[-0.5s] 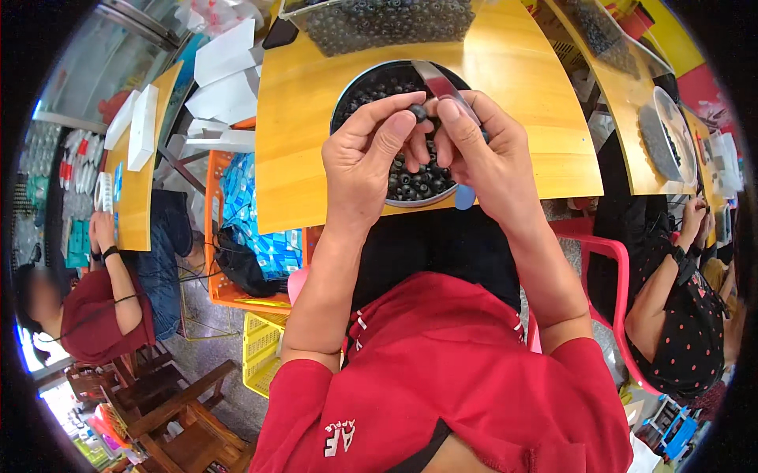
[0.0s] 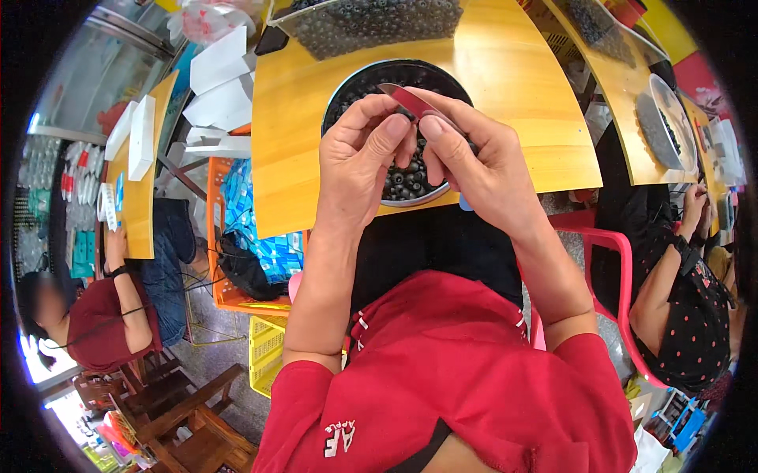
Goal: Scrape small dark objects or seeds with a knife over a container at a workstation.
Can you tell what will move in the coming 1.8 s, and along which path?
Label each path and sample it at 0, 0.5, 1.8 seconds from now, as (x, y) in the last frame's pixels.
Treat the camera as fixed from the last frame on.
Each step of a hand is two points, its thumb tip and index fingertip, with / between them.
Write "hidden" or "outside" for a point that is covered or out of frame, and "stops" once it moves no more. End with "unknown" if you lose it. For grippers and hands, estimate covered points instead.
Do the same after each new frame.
small knife with blue handle: (434, 118) (430, 120) (451, 107)
right hand: (433, 119)/(410, 90) (430, 117)/(403, 95) (440, 101)/(415, 95)

